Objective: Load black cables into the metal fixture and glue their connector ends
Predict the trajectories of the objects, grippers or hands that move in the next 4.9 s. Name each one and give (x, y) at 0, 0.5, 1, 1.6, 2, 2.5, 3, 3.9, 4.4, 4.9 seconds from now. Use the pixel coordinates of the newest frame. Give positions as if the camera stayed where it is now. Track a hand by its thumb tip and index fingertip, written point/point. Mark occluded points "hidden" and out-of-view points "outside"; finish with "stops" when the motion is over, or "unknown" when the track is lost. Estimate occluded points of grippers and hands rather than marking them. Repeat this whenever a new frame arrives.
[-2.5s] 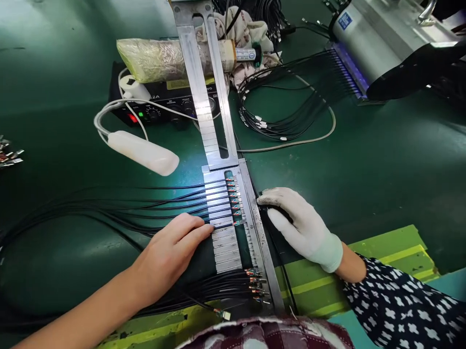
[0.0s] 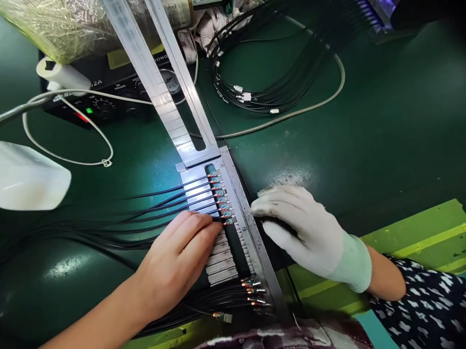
black cable: (102, 252) (96, 254) (88, 262) hidden hidden hidden hidden hidden hidden hidden
black cable: hidden hidden hidden (76, 278) (55, 271) (69, 271) (85, 262) hidden hidden hidden
left hand: (209, 234)/(223, 225) (232, 220)/(230, 237) (204, 248)/(223, 225) (166, 312)/(182, 312) (184, 259)/(198, 251) (174, 262)/(200, 246) (177, 261)/(204, 243) (182, 306)/(183, 307) (182, 264)/(191, 259) (178, 269)/(200, 255)
right hand: (265, 222)/(251, 215) (265, 221)/(251, 216) (266, 222)/(252, 216) (271, 229)/(236, 223) (272, 225)/(250, 209) (268, 224)/(248, 209) (266, 224)/(249, 210) (268, 240)/(245, 230) (266, 236)/(245, 225) (265, 235)/(245, 226)

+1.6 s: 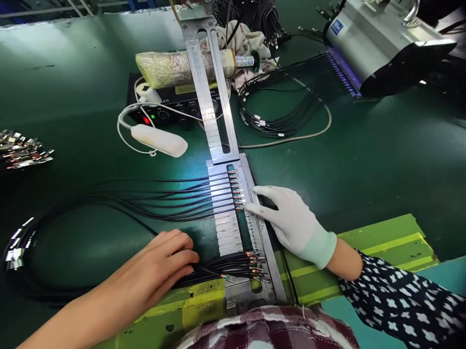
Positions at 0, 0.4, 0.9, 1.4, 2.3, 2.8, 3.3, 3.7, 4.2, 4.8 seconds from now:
black cable: (135, 221) (130, 210) (138, 211) (145, 210) hidden hidden hidden hidden hidden hidden
black cable: hidden hidden hidden hidden (125, 287) (131, 279) (132, 274) (128, 281) hidden hidden
left hand: (188, 262)/(197, 269) (207, 225)/(216, 222) (198, 227)/(220, 217) (199, 229)/(221, 219) (204, 254)/(203, 258) (203, 231)/(211, 228) (198, 235)/(217, 226) (197, 236)/(219, 225) (208, 272)/(208, 275) (209, 244)/(220, 239)
right hand: (272, 216)/(247, 207) (273, 210)/(259, 196) (271, 210)/(257, 197) (269, 209)/(257, 199) (270, 221)/(253, 212) (268, 218)/(253, 210) (268, 218)/(254, 210) (268, 217)/(253, 209) (272, 227)/(257, 217) (270, 224)/(256, 215)

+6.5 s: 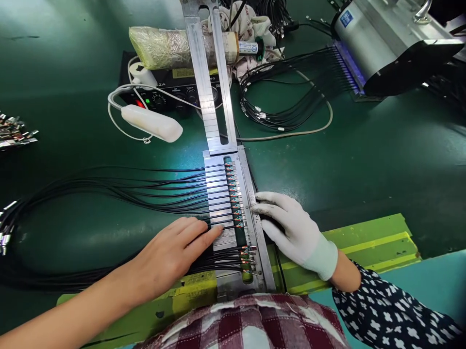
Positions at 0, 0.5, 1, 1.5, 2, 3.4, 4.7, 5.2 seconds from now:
black cable: (120, 265) (114, 273) hidden hidden hidden hidden hidden hidden
black cable: hidden hidden (112, 274) (113, 266) (125, 251) hidden hidden hidden
left hand: (193, 240)/(221, 229) (194, 248)/(214, 236) (201, 244)/(206, 248) (207, 234)/(218, 230) (197, 232)/(218, 220) (203, 241)/(219, 234) (205, 257)/(216, 252) (193, 243)/(220, 234)
right hand: (263, 219)/(252, 210) (252, 217)/(247, 201) (262, 198)/(259, 181) (273, 198)/(266, 185) (271, 202)/(262, 192) (272, 213)/(256, 209) (271, 219)/(257, 218) (270, 218)/(257, 214)

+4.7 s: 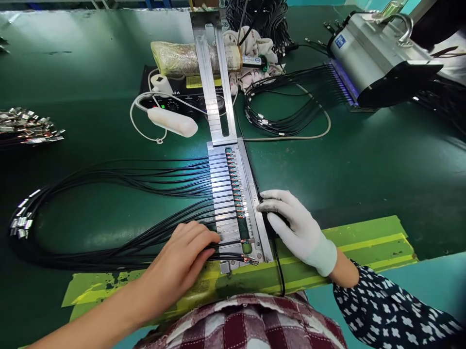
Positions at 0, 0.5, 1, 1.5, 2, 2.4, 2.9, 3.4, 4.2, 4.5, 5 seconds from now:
black cable: hidden hidden hidden (127, 269) (134, 255) (143, 247) hidden hidden hidden hidden hidden
left hand: (208, 247)/(219, 243) (198, 234)/(223, 227) (199, 239)/(221, 226) (211, 259)/(218, 265) (199, 240)/(228, 230) (211, 237)/(231, 231) (209, 253)/(218, 244) (199, 254)/(225, 243) (202, 260)/(223, 247) (196, 276)/(218, 264) (198, 261)/(230, 244)

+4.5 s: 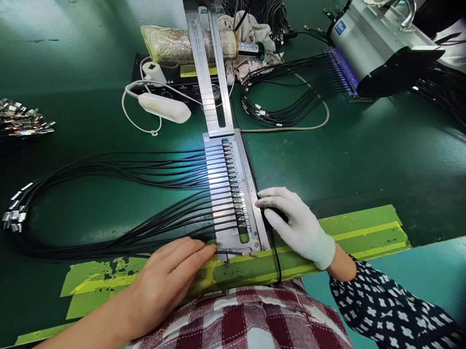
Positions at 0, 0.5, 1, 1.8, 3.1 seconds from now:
black cable: (127, 253) (131, 245) (136, 243) (125, 249) hidden
left hand: (193, 264)/(215, 252) (195, 249)/(227, 232) (199, 252)/(228, 236) (193, 251)/(216, 238) (184, 121)/(213, 114)
right hand: (268, 209)/(257, 207) (267, 209)/(256, 207) (268, 209)/(257, 207) (267, 208)/(257, 208) (243, 111)/(248, 104)

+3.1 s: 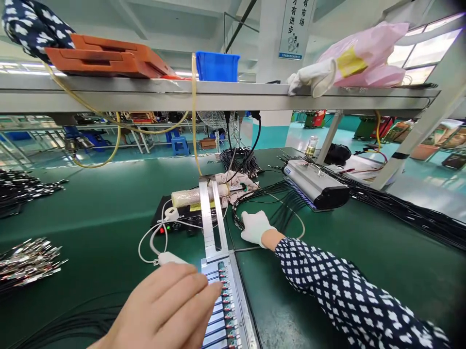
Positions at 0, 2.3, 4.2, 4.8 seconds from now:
glue syringe with green cap: (234, 188) (235, 178) (257, 186) (292, 236)
left hand: (200, 310)/(218, 298) (186, 195)/(185, 188) (205, 199)/(204, 193) (195, 301)/(196, 297)
right hand: (239, 230)/(242, 223) (232, 176)/(232, 172) (240, 178)/(241, 179) (270, 243)/(268, 233)

